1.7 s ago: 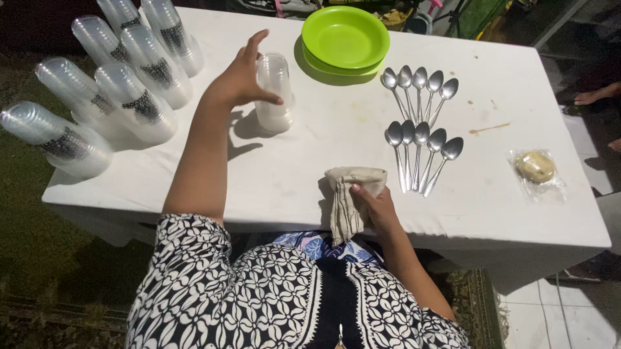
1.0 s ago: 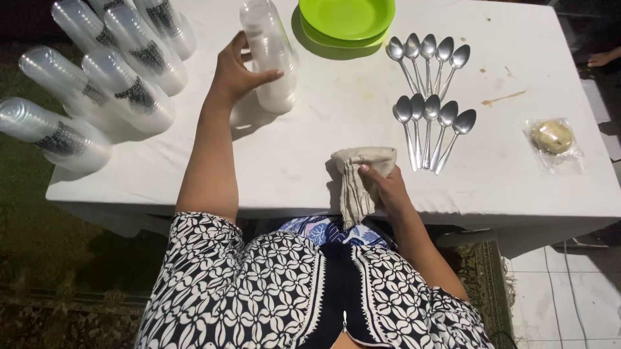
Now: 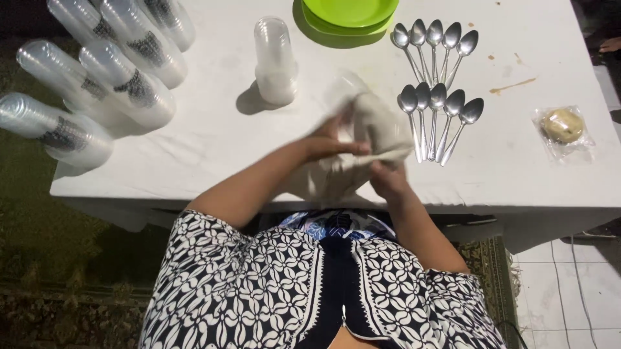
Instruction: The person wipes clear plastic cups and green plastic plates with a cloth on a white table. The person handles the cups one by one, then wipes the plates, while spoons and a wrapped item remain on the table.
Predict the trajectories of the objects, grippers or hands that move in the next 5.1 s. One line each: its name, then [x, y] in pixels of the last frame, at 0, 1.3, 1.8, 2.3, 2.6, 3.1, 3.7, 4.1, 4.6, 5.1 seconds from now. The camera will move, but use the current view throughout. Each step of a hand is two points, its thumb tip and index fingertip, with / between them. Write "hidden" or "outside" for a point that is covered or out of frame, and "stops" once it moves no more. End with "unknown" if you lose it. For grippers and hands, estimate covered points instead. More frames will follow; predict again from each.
beige cloth: [374, 141] [359, 152] [363, 149] [368, 155] [364, 143] [372, 142] [370, 144] [369, 141] [370, 143] [361, 160]
clear plastic cup: [351, 102] [358, 133] [363, 124] [366, 109] [337, 79] [344, 87] stops
clear plastic cup: [274, 48] [274, 48] [274, 48] [274, 48] [274, 48] [274, 48] [277, 39] [283, 48] [334, 98] [367, 141]
left hand: [383, 151]/[361, 100] [364, 145]/[362, 123] [365, 145]/[360, 131] [368, 142]/[357, 102] [344, 107]/[322, 78] [348, 107]/[318, 63] [299, 59]/[249, 21] [298, 53]/[257, 5] [341, 102]/[321, 65] [362, 135]/[353, 105]
right hand: [367, 162]/[366, 145] [345, 184]/[343, 143] [340, 176]/[335, 165] [382, 154]/[372, 133] [383, 150]/[370, 126] [399, 141]/[385, 127] [398, 143]/[385, 127] [392, 145]/[380, 122] [389, 155]/[363, 128] [347, 203]/[346, 168]

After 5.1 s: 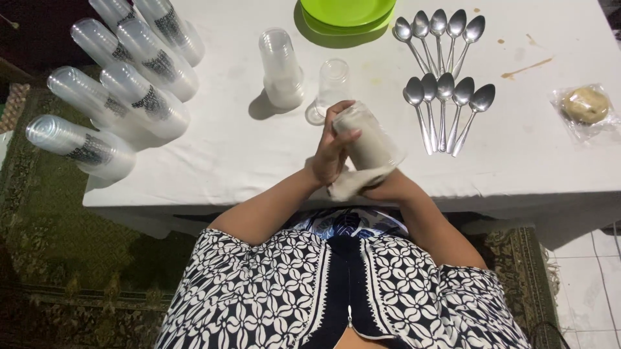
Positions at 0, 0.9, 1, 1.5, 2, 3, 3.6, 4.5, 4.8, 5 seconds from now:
beige cloth: [367, 155] [371, 149] [370, 149] [378, 148] [384, 135] [370, 156] [367, 162] [348, 157] [353, 155] [346, 157]
clear plastic cup: [366, 136] [370, 123] [368, 127] [378, 132] [346, 91] [328, 92] stops
clear plastic cup: [279, 60] [279, 60] [279, 60] [279, 60] [279, 60] [279, 60] [270, 66] [346, 137] [354, 127] [342, 133]
left hand: [359, 130]/[349, 101] [367, 131]/[353, 102] [376, 133]/[355, 104] [374, 145]/[370, 126] [364, 131]/[345, 100] [307, 77]/[243, 45] [300, 104]/[263, 60] [344, 169]/[346, 137] [345, 158]/[357, 160] [333, 158]/[343, 140]
right hand: [355, 200]/[353, 165] [358, 176]/[363, 131] [358, 173]/[364, 131] [365, 168]/[374, 139] [374, 162]/[384, 143] [377, 170]/[377, 145] [377, 179]/[374, 157] [330, 197]/[331, 181] [333, 195]/[335, 174] [339, 192]/[344, 168]

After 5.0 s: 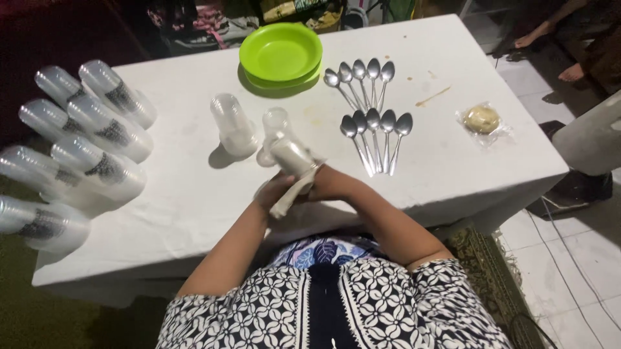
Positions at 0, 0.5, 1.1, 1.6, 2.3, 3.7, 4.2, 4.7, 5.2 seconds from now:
beige cloth: [295, 171] [278, 161] [290, 158] [296, 172] [295, 161] [305, 174] [303, 175] [299, 169] [304, 176]
clear plastic cup: [292, 157] [271, 153] [287, 146] [282, 155] [258, 143] [257, 129] stops
clear plastic cup: [231, 118] [231, 118] [231, 118] [231, 118] [231, 118] [225, 129] [217, 123] [199, 126] [309, 168]
left hand: [288, 180]/[295, 164] [278, 173]/[290, 161] [289, 163]/[294, 172] [288, 171]/[301, 172] [284, 160]/[257, 126] [250, 151]/[210, 125] [238, 141]/[205, 124] [224, 130]/[170, 122] [309, 190]/[301, 167]
right hand: [294, 203]/[295, 182] [288, 197]/[282, 175] [287, 176]/[278, 166] [309, 171]/[302, 164] [299, 187]/[299, 154] [300, 183]/[298, 165] [299, 185]/[297, 168] [296, 175]/[290, 168] [284, 200]/[271, 182]

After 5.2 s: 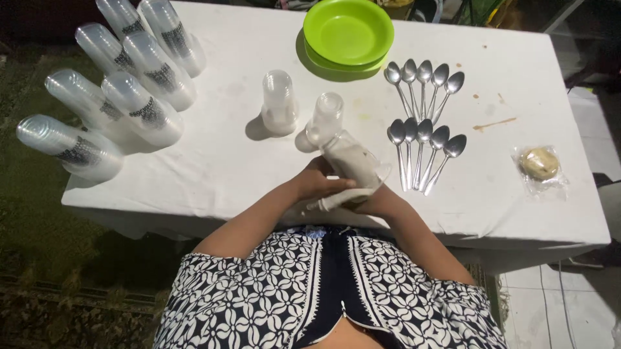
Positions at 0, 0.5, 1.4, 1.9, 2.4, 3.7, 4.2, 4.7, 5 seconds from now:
beige cloth: [353, 174] [349, 173] [366, 171] stops
clear plastic cup: [352, 160] [345, 160] [343, 143] [324, 105] [326, 111] stops
left hand: [348, 185]/[344, 157] [341, 172]/[337, 148] [356, 172]/[342, 132] [333, 125]/[310, 93] [301, 102]/[245, 69] [291, 133]/[259, 96] [288, 137]/[261, 93] [293, 139]/[263, 93] [296, 136]/[263, 93]
right hand: [325, 193]/[317, 171] [342, 208]/[340, 193] [373, 177]/[369, 140] [376, 173]/[366, 161] [377, 168]/[362, 158] [372, 164]/[362, 160] [372, 163]/[362, 159] [372, 162]/[362, 159] [376, 162]/[367, 161]

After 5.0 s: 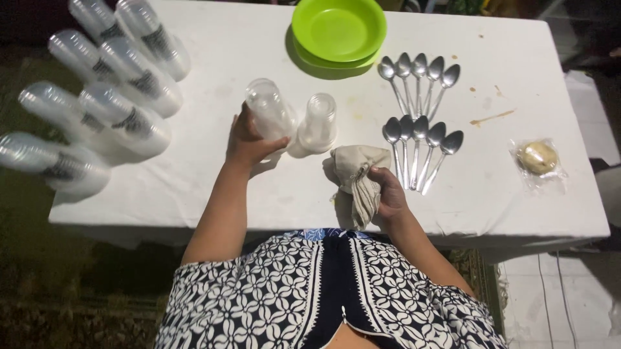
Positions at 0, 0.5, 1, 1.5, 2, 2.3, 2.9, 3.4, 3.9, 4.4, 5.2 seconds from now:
beige cloth: [359, 175] [368, 166] [344, 183] [329, 174] [328, 174] [338, 177] [336, 173] [349, 183] [342, 184] [343, 184] [348, 180]
clear plastic cup: [270, 108] [223, 116] [323, 170] [330, 159] [326, 164] [327, 157] [334, 156] [314, 100] [321, 118] stops
clear plastic cup: hidden [273, 116] [273, 116] [273, 116] [273, 116] [273, 116] [273, 116] [273, 116] [273, 116] [269, 117] [247, 149]
left hand: [290, 144]/[255, 101] [282, 125]/[200, 103] [344, 203]/[330, 195] [335, 190]/[336, 170] [319, 163]/[306, 136] [326, 178]/[299, 128] [328, 169]/[307, 128] [324, 116]/[291, 78] [305, 123]/[263, 97] [291, 147]/[265, 114] [312, 160]/[263, 122]
right hand: [372, 169]/[362, 167] [392, 165]/[376, 163] [353, 190]/[341, 175] [330, 196]/[330, 172] [328, 201]/[318, 169] [341, 186]/[321, 147] [335, 189]/[331, 162] [336, 198]/[331, 166] [343, 202]/[348, 174] [348, 198]/[346, 172] [353, 197]/[348, 173]

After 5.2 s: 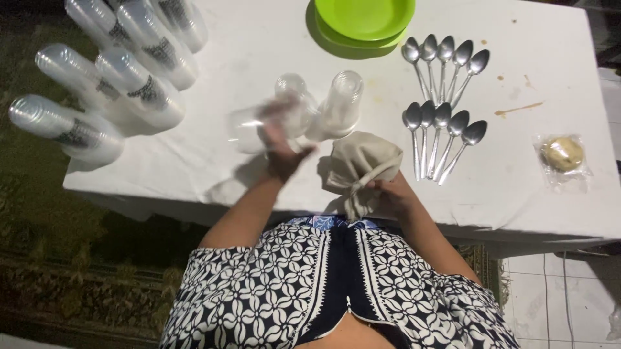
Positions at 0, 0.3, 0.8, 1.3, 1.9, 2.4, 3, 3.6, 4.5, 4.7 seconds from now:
beige cloth: [361, 167] [347, 170] [352, 173] [349, 175] [344, 168] [355, 150] [348, 164] [349, 165] [348, 158] [353, 155]
clear plastic cup: [260, 128] [345, 156] [345, 154] [340, 160] [343, 154] [311, 115] [341, 93] stops
clear plastic cup: [293, 95] [293, 95] [293, 95] [293, 95] [293, 95] [293, 95] [293, 95] [293, 95] [268, 91] [272, 123]
left hand: [326, 143]/[278, 101] [353, 182]/[344, 179] [337, 167]/[329, 130] [337, 169]/[339, 132] [337, 173]/[329, 139] [336, 144]/[311, 104] [351, 114]/[326, 71] [312, 122]/[247, 69] [293, 107]/[242, 76] [313, 135]/[285, 136]
right hand: [364, 184]/[361, 160] [339, 212]/[332, 207] [342, 190]/[340, 190] [335, 200]/[335, 187] [340, 183]/[341, 134] [341, 182]/[350, 149] [346, 184]/[357, 152] [345, 183]/[358, 152] [350, 178]/[359, 148] [361, 174]/[358, 148]

